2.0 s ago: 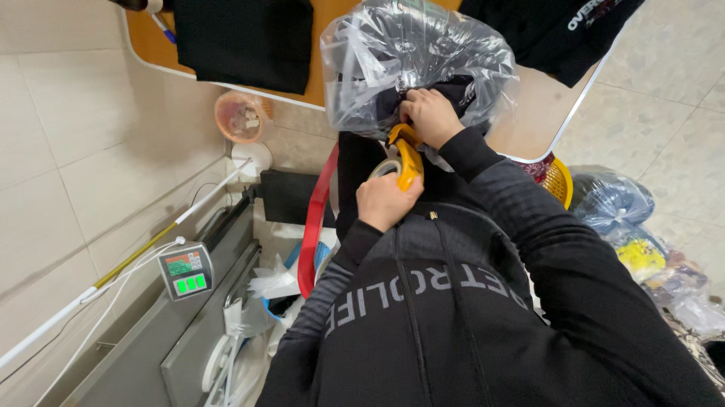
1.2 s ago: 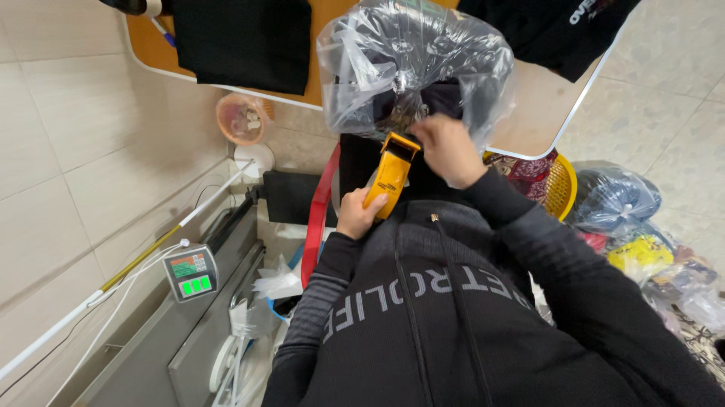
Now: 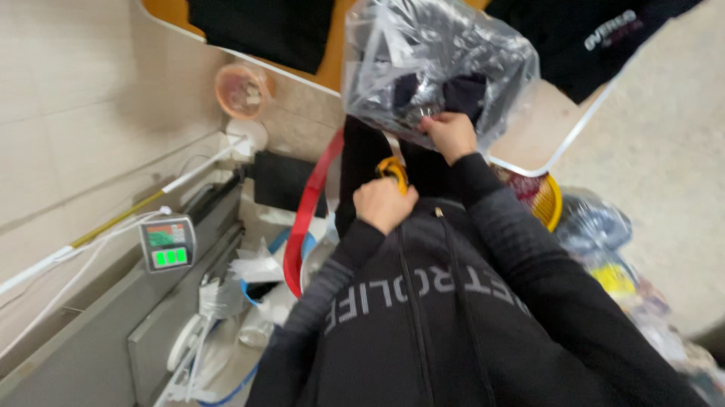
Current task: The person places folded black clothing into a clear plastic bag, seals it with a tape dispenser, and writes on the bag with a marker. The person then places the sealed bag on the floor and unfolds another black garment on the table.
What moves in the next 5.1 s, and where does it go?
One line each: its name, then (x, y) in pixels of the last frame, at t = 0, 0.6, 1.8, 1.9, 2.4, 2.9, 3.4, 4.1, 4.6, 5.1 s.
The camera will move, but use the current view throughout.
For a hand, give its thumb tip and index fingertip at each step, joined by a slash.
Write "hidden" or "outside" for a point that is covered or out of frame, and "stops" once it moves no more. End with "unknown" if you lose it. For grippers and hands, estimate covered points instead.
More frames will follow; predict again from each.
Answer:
clear plastic bag of black clothing: (438, 71) (430, 47) (423, 36) (423, 32) (425, 42) (423, 14) (441, 30) (439, 18) (418, 18) (409, 35)
yellow tape dispenser: (392, 177) (324, 154) outside stops
left hand: (418, 185)/(397, 193) (332, 157)/(319, 174) (358, 8)/outside (379, 43)/outside outside outside outside (378, 8)/outside (401, 94)/(426, 77) (425, 100)/(451, 79)
right hand: (424, 120)/(426, 124) (395, 122)/(414, 118) (493, 53)/(511, 38) (499, 51)/(510, 43) (512, 45)/(511, 44) (475, 62)/(537, 23) (387, 54)/(378, 45) (383, 55)/(382, 49) (485, 64)/(508, 17) (473, 55)/(476, 47)

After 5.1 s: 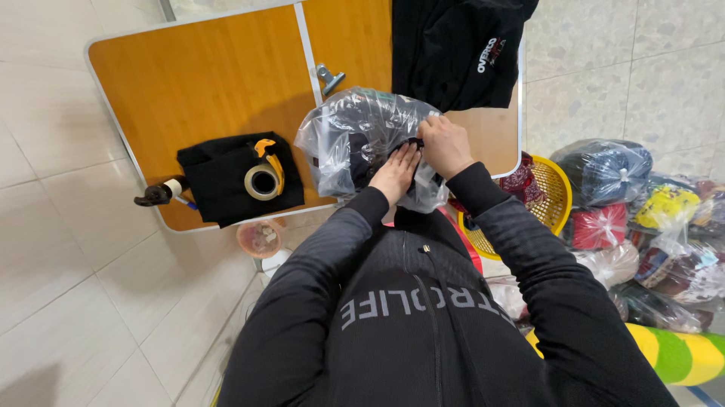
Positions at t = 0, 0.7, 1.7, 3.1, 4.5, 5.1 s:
clear plastic bag of black clothing: (372, 145) (379, 133) (390, 133) (384, 130) (397, 133) (400, 136)
left hand: (407, 173)/(416, 150) (415, 151)/(425, 128) (404, 175)/(412, 166) (398, 188)/(409, 171) (406, 171)/(418, 148) (411, 185)/(428, 155)
right hand: (424, 140)/(423, 135) (417, 221)/(413, 216) (456, 126)/(463, 109) (432, 125)/(433, 119) (407, 173)/(423, 139) (433, 162)/(432, 132)

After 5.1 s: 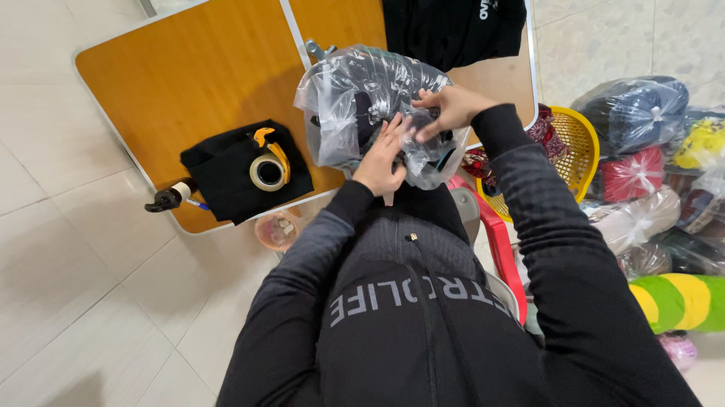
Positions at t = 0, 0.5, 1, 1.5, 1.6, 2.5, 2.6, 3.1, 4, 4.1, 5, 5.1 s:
left hand: (400, 164)/(413, 129) (414, 161)/(413, 151) (407, 138)/(408, 136) (416, 127)/(412, 137) (414, 124)/(415, 125) (387, 150)/(393, 143) (389, 156)/(398, 143) (397, 145)/(400, 138) (400, 135)/(401, 132) (400, 135)/(400, 132) (391, 145)/(403, 120) (396, 135)/(405, 118)
right hand: (420, 136)/(417, 103) (421, 109)/(416, 99) (414, 105)/(417, 102) (412, 120)/(417, 111) (412, 116)/(416, 110) (420, 124)/(415, 114) (414, 129)/(417, 115) (413, 137)/(419, 115) (405, 143)/(414, 121) (400, 150)/(414, 117) (402, 141)/(410, 114) (400, 142)/(409, 119)

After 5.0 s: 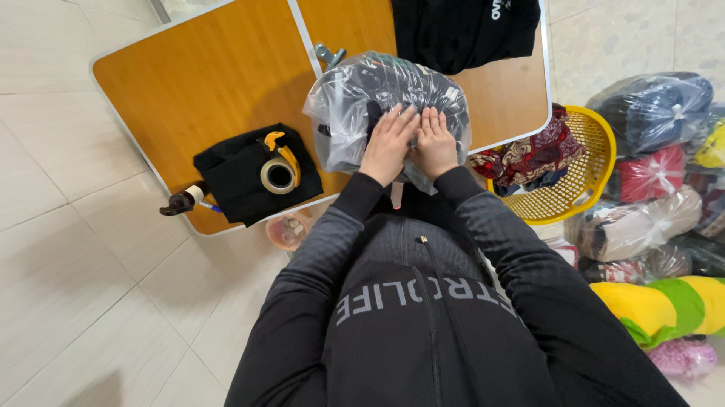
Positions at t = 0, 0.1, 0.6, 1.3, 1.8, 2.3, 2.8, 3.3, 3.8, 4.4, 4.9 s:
yellow tape dispenser: (281, 170) (281, 170) (281, 170) (281, 170) (281, 170) (281, 170) (281, 170) (281, 170) (273, 168) (265, 171) (398, 145)
left hand: (400, 147)/(412, 122) (405, 137)/(414, 120) (404, 134)/(407, 128) (404, 128)/(403, 128) (406, 128)/(403, 129) (408, 127)/(405, 128) (408, 130)/(407, 128) (403, 145)/(406, 129) (298, 167)/(284, 174) (271, 184)/(269, 189) (378, 170)/(383, 170)
right hand: (410, 143)/(419, 115) (408, 143)/(418, 120) (409, 145)/(415, 123) (401, 156)/(417, 113) (434, 160)/(420, 127) (409, 159)/(423, 110) (416, 151)/(420, 122) (416, 150)/(418, 122) (410, 152)/(418, 121) (415, 148)/(422, 118) (419, 138)/(421, 117)

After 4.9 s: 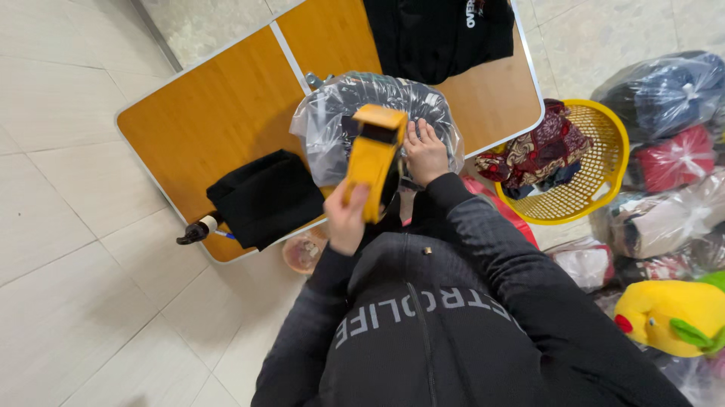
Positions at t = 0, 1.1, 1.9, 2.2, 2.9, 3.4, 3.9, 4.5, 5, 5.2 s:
clear plastic bag of black clothing: (377, 129) (374, 129) (371, 134) (372, 142) (372, 147) (370, 151) (378, 138) stops
yellow tape dispenser: (373, 162) (389, 161) (385, 228) (386, 216) (388, 214) (389, 213) (387, 216) (391, 217) (382, 241) (364, 234)
left hand: (362, 187)/(368, 186) (391, 170)/(395, 181) (388, 243)/(384, 243) (392, 225)/(384, 235) (396, 225)/(387, 239) (397, 223)/(388, 237) (395, 229)/(386, 238) (401, 226)/(390, 237) (397, 245)/(386, 255) (377, 241)/(368, 256)
right hand: (408, 153)/(408, 133) (410, 149)/(408, 137) (402, 156)/(402, 133) (400, 168)/(402, 136) (412, 139)/(425, 107) (411, 147)/(409, 139) (396, 177)/(391, 187) (387, 180)/(390, 183) (388, 175)/(391, 180) (386, 185)/(391, 185)

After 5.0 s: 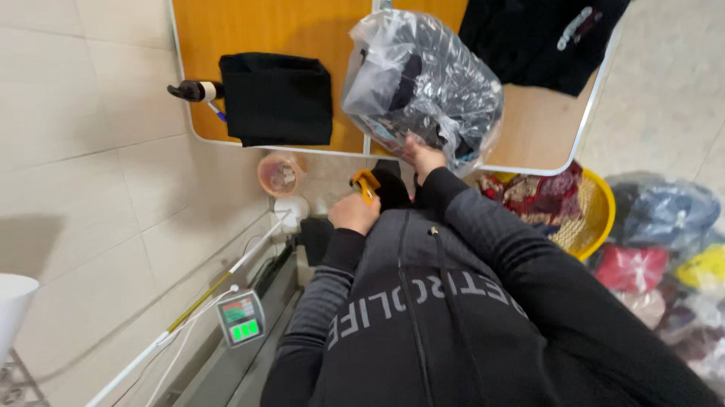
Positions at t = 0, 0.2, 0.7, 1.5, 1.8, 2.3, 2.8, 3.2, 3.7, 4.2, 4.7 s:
clear plastic bag of black clothing: (421, 89) (419, 86) (424, 84) (448, 74) (454, 72) (451, 68) (442, 73) (439, 73) (442, 68) (436, 72) (436, 81)
yellow tape dispenser: (365, 188) (352, 170) (348, 156) (298, 81) stops
left hand: (378, 197)/(361, 202) (362, 181)/(345, 192) (354, 168)/(338, 182) (312, 96)/(301, 92) (348, 42)/(344, 43) (416, 83)/(415, 49) (414, 83)/(427, 59) (408, 83)/(425, 57) (416, 79)/(430, 59) (412, 71)/(417, 64) (404, 79)/(420, 65)
right hand: (406, 130)/(404, 139) (400, 137)/(403, 142) (384, 152)/(387, 154) (438, 74)/(441, 66) (429, 82)/(431, 77) (446, 44)/(456, 30) (448, 33)/(452, 32) (442, 41)/(443, 37) (434, 21)/outside (432, 48)/(428, 31) (423, 95)/(428, 38)

